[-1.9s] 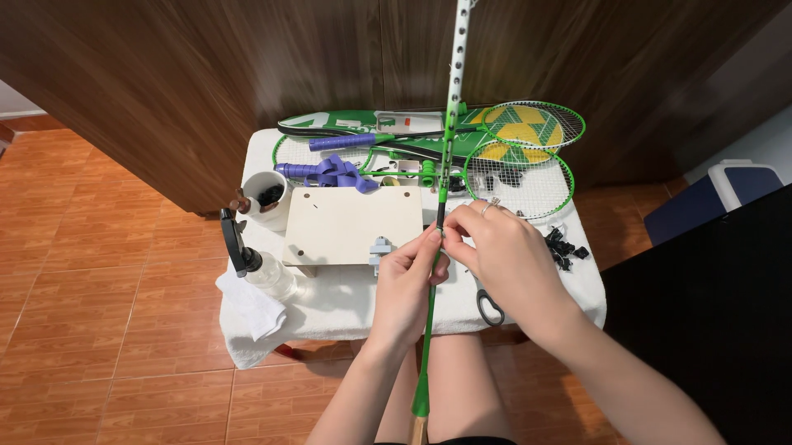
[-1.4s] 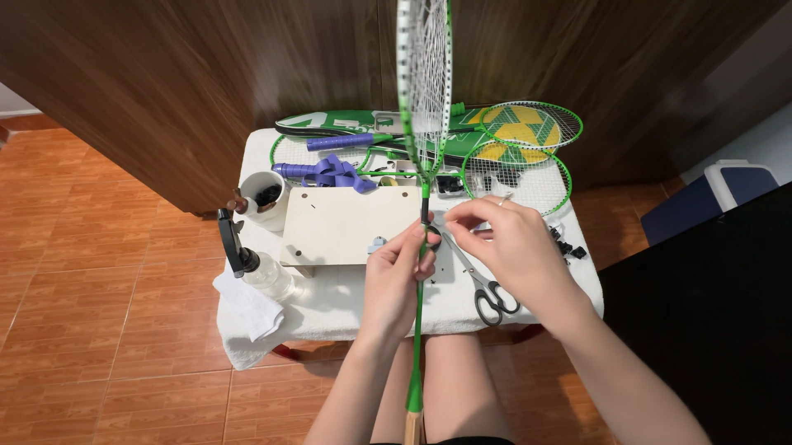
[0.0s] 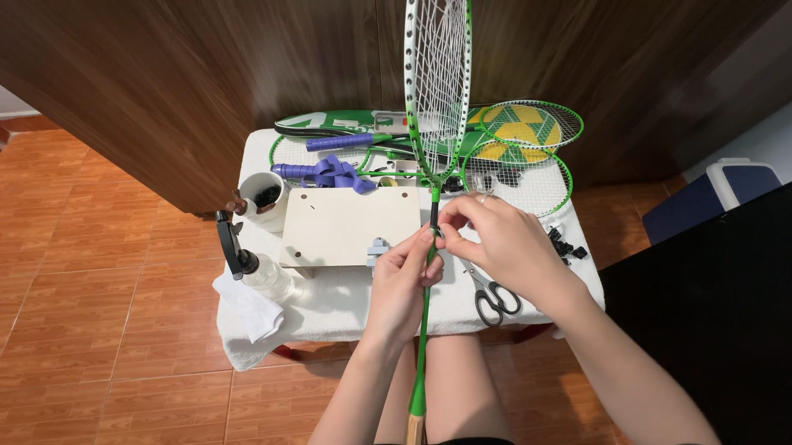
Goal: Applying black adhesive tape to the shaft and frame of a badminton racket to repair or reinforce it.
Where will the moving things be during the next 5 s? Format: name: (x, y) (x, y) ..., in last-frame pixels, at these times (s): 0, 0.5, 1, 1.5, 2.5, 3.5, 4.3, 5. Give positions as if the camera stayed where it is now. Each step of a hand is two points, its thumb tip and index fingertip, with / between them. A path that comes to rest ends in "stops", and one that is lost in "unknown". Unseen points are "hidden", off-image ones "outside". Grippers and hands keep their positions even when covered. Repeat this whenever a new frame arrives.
green and white badminton racket with bare wooden handle: (434, 211) (434, 210) (432, 210) (431, 204) (431, 231) (435, 238) (436, 233) (441, 236)
left hand: (426, 234)/(444, 222) (425, 234)/(443, 222) (424, 233)/(442, 219) (425, 229)/(442, 211) (429, 253)/(434, 233) (422, 261)/(421, 250) (430, 263)/(429, 249) (440, 269)/(435, 252)
right hand: (443, 234)/(452, 222) (447, 232)/(448, 226) (444, 230)/(446, 219) (452, 232)/(445, 226) (448, 253)/(436, 249) (440, 268)/(438, 254) (441, 265)/(440, 253) (449, 266)/(448, 254)

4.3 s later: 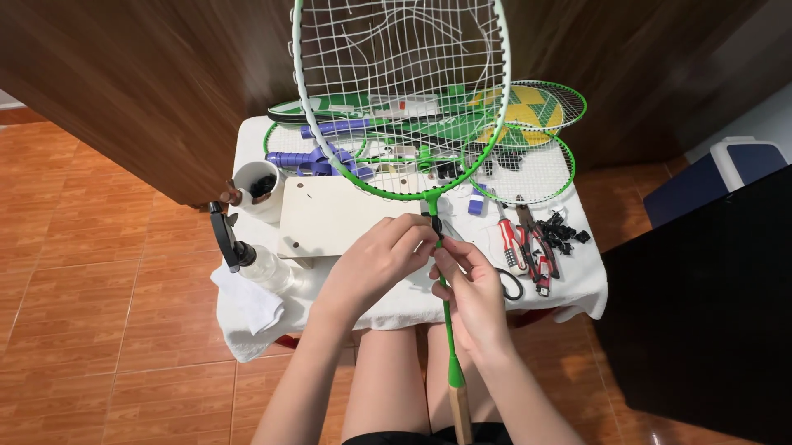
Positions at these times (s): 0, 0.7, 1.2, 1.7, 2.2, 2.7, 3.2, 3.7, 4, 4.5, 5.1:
green and white badminton racket with bare wooden handle: (436, 222) (441, 225) (446, 232) (446, 234) (446, 236) stops
left hand: (429, 254)/(427, 239) (440, 259)/(434, 241) (443, 262)/(440, 241) (446, 263)/(440, 245) (447, 266)/(443, 248) (445, 264)/(439, 242) (450, 267)/(444, 247) (449, 266)/(446, 248) (450, 268)/(447, 250) (448, 262)/(441, 248) (445, 262)/(439, 253)
right hand: (441, 255)/(440, 243) (449, 255)/(448, 243) (456, 252)/(454, 250) (453, 255)/(452, 250) (453, 257)/(452, 254) stops

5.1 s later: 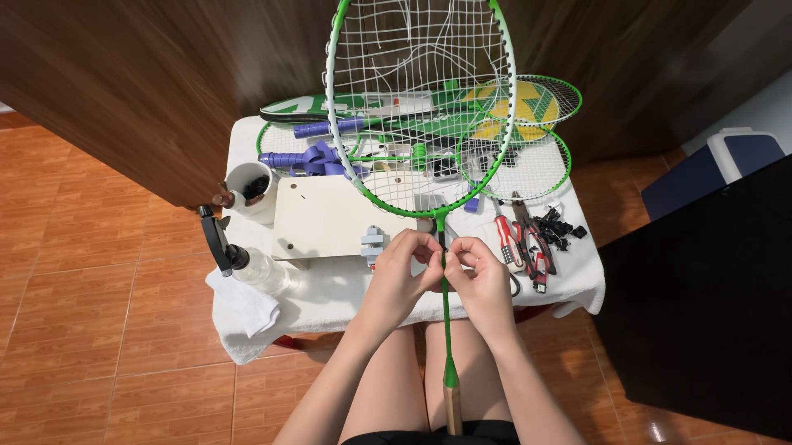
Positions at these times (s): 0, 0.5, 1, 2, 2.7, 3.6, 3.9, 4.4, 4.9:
green and white badminton racket with bare wooden handle: (442, 237) (439, 242) (442, 242) (445, 240) (445, 240) (426, 232) (430, 227) (433, 186) (447, 176)
black-handled scissors: (514, 282) (514, 282) (514, 282) (514, 282) (514, 282) (514, 282) (514, 282) (472, 258) (480, 267)
left hand: (440, 258)/(433, 249) (436, 260)/(429, 250) (437, 261)/(431, 253) (440, 270)/(443, 248) (448, 269)/(424, 244) (430, 263)/(421, 254) (428, 243)/(425, 237) (427, 301)/(435, 314) (418, 307)/(433, 325)
right hand: (446, 256)/(448, 254) (448, 261)/(447, 254) (446, 266)/(450, 250) (453, 267)/(442, 247) (455, 266)/(447, 246) (436, 267)/(426, 274) (440, 261)/(431, 263) (485, 271)/(492, 258) (489, 291)/(504, 283)

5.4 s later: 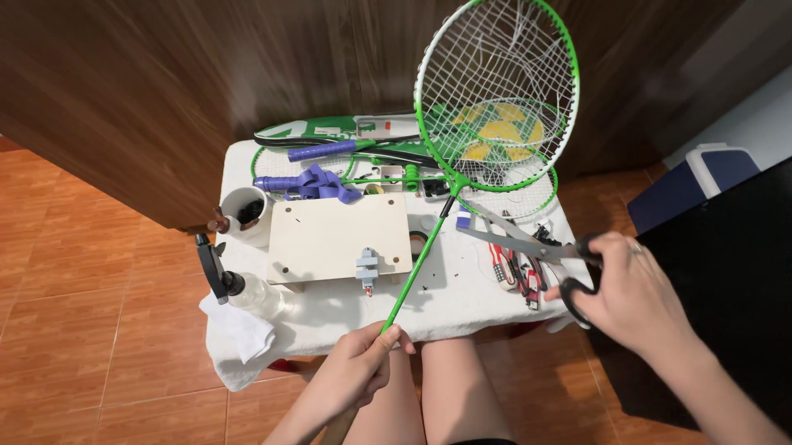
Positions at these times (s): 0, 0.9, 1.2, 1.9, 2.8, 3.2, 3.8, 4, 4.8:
green and white badminton racket with bare wooden handle: (447, 208) (458, 216) (456, 217) (441, 212) (450, 218) (423, 191) (403, 189) (397, 177) (375, 208)
black-handled scissors: (544, 252) (524, 240) (521, 244) (525, 244) (532, 246) (488, 266) (472, 266) stops
left hand: (394, 327)/(407, 352) (390, 348)/(399, 375) (391, 348)/(400, 376) (382, 340)/(397, 371) (384, 345)/(386, 357) (398, 315)/(406, 328) (432, 317)/(465, 307) (445, 308)/(439, 262) (379, 232)/(371, 226)
right hand: (567, 285)/(603, 248) (566, 272)/(578, 238) (561, 274)/(574, 241) (561, 273)/(578, 240) (536, 286)/(568, 265) (496, 290)/(511, 280) (471, 327)/(441, 330) (456, 359)/(442, 360) (457, 360)/(464, 340)

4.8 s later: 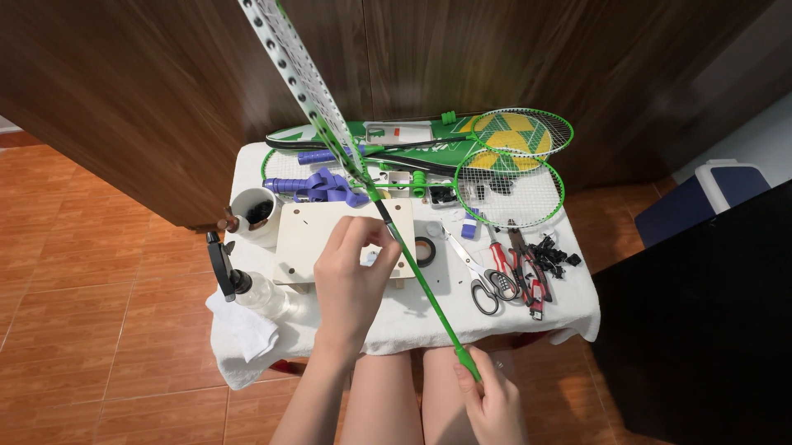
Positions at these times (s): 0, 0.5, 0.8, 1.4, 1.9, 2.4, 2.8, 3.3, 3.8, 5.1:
green and white badminton racket with bare wooden handle: (384, 213) (383, 209) (420, 199) (464, 214) (463, 215) (463, 215) (458, 214) (458, 216) (455, 219) (439, 230)
left hand: (388, 237)/(380, 230) (383, 226)/(379, 225) (426, 251)/(447, 241) (448, 277)/(463, 289) (447, 269)/(463, 284) (445, 268)/(460, 285) (443, 270)/(455, 287) (441, 272)/(456, 289) (440, 273)/(456, 290) (426, 274)/(435, 296)
right hand: (459, 368)/(466, 348) (458, 386)/(440, 399) (462, 377)/(444, 406) (480, 240)/(467, 222) (469, 231)/(472, 218) (465, 223)/(471, 215) (464, 223)/(467, 212) (472, 241)/(456, 225) (462, 237)/(460, 225) (534, 249)/(545, 265)

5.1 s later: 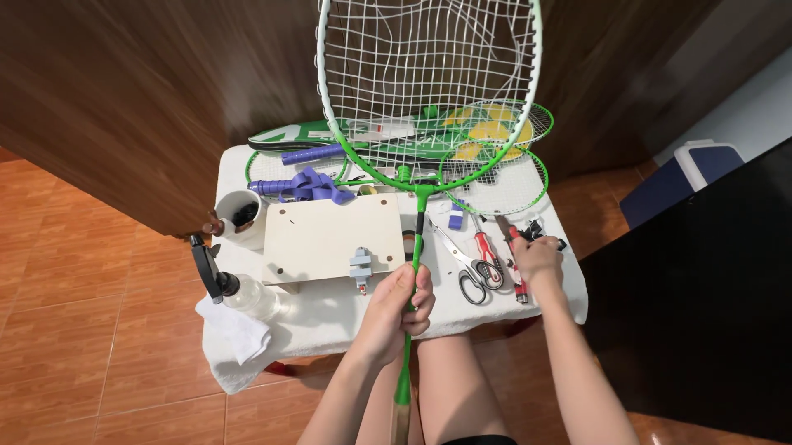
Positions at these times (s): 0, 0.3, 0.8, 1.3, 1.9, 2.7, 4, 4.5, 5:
green and white badminton racket with bare wooden handle: (420, 222) (413, 217) (409, 218) (428, 227) (429, 229) (431, 238) hidden (464, 218) (456, 213)
red-handled pliers: (514, 240) (524, 249) (477, 260) (455, 261) (456, 263) (458, 267) (483, 254) stops
left hand: (409, 267)/(419, 288) (402, 263)/(412, 280) (397, 256)/(413, 261) (411, 264)/(421, 275) (397, 279)/(380, 257) (391, 320)/(390, 340) unknown
right hand: (520, 238)/(531, 253) (543, 250)/(534, 256) (523, 289)/(500, 277) (487, 291)/(484, 292) (475, 293)/(478, 288) (486, 297)/(484, 296) (508, 284)/(488, 276) (501, 283)/(503, 294) (504, 271)/(494, 281)

